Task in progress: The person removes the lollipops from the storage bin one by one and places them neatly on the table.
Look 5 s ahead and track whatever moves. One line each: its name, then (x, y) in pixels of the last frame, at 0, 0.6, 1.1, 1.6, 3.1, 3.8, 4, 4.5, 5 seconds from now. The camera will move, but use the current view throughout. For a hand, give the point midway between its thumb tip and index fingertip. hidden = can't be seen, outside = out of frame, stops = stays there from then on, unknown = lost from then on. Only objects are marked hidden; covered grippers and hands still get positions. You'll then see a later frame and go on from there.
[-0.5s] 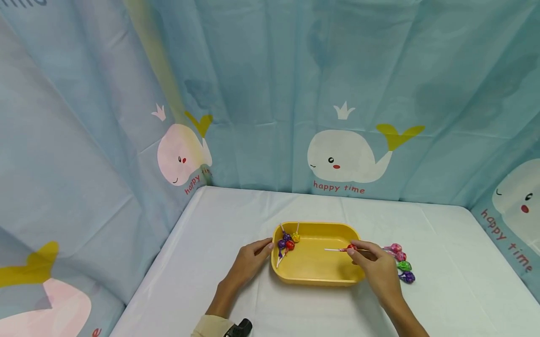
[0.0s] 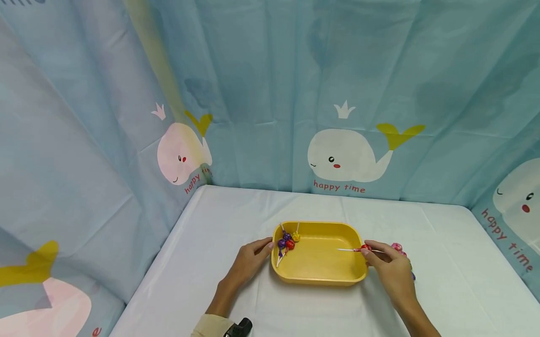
red lollipop: (363, 249) (378, 253) (390, 261) (398, 271) (414, 289) stops
right hand: (360, 246) (376, 250) (389, 258) (397, 270) (413, 293) (414, 285) (412, 278) (403, 267) (382, 257)

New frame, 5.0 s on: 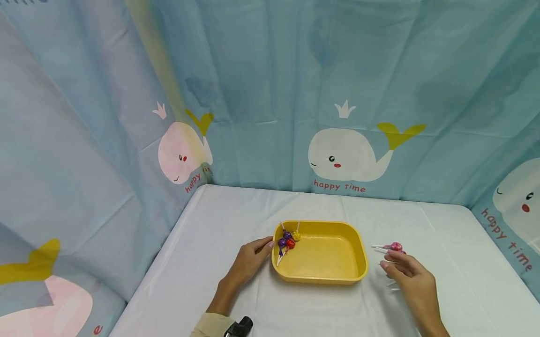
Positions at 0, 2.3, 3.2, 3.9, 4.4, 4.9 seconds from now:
right hand: (382, 256) (314, 241) (301, 238) (295, 237) (292, 236) (290, 236)

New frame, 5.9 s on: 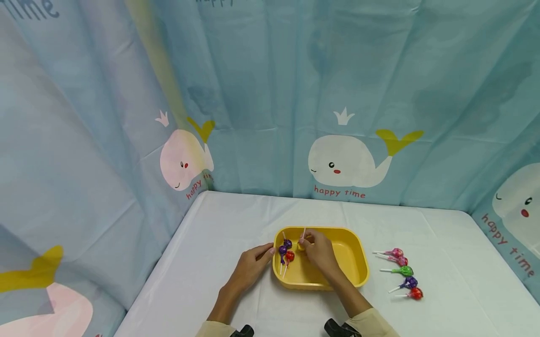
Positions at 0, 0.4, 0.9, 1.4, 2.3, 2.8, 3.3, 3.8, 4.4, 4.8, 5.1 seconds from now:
yellow lollipop: (302, 243) (306, 243) (314, 244) (326, 243) (351, 243) (370, 242) (392, 246) (409, 251) (427, 258) (433, 259) (433, 259)
right hand: (295, 243) (297, 246) (307, 243) (320, 243) (348, 242) (368, 241) (391, 245) (409, 250) (430, 259) (437, 260) (437, 260)

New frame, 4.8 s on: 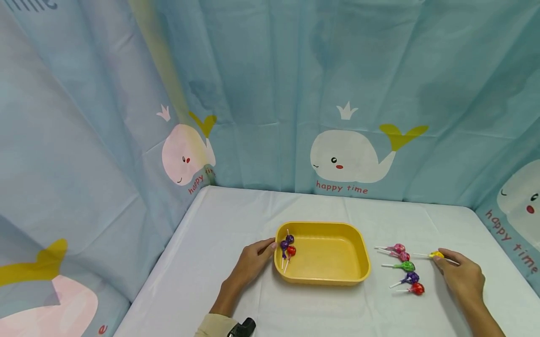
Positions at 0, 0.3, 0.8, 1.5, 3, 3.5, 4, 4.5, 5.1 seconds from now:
right hand: (439, 256) (439, 256) (440, 257) (437, 247) (381, 232) (367, 232) (350, 234) (332, 237) (313, 242)

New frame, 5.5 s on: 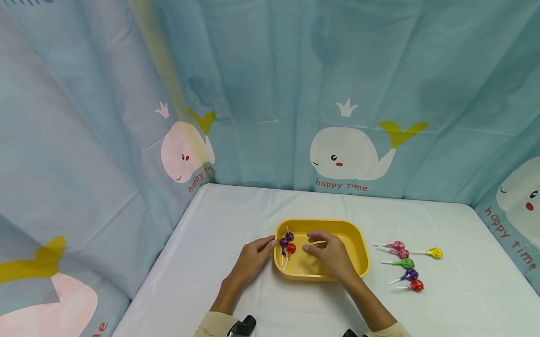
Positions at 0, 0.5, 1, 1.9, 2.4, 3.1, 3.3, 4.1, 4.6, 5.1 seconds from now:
red lollipop: (291, 249) (291, 249) (291, 249) (292, 248) (302, 248) (315, 245) (321, 244) (341, 240) (355, 239) (373, 240)
right hand: (301, 243) (290, 244) (285, 246) (285, 250) (294, 251) (309, 247) (314, 245) (336, 239) (351, 237) (369, 237)

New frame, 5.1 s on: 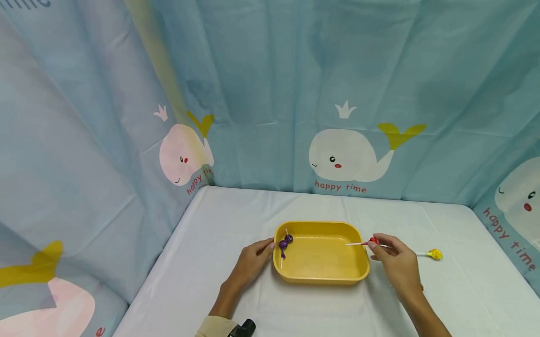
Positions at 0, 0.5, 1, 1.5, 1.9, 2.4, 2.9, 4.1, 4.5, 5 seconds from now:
red lollipop: (372, 242) (391, 247) (408, 252) (425, 257) (435, 262) (442, 264) (441, 265) (439, 271) stops
right hand: (368, 238) (387, 245) (406, 250) (427, 256) (438, 262) (445, 266) (445, 268) (444, 268) (445, 267) (438, 255)

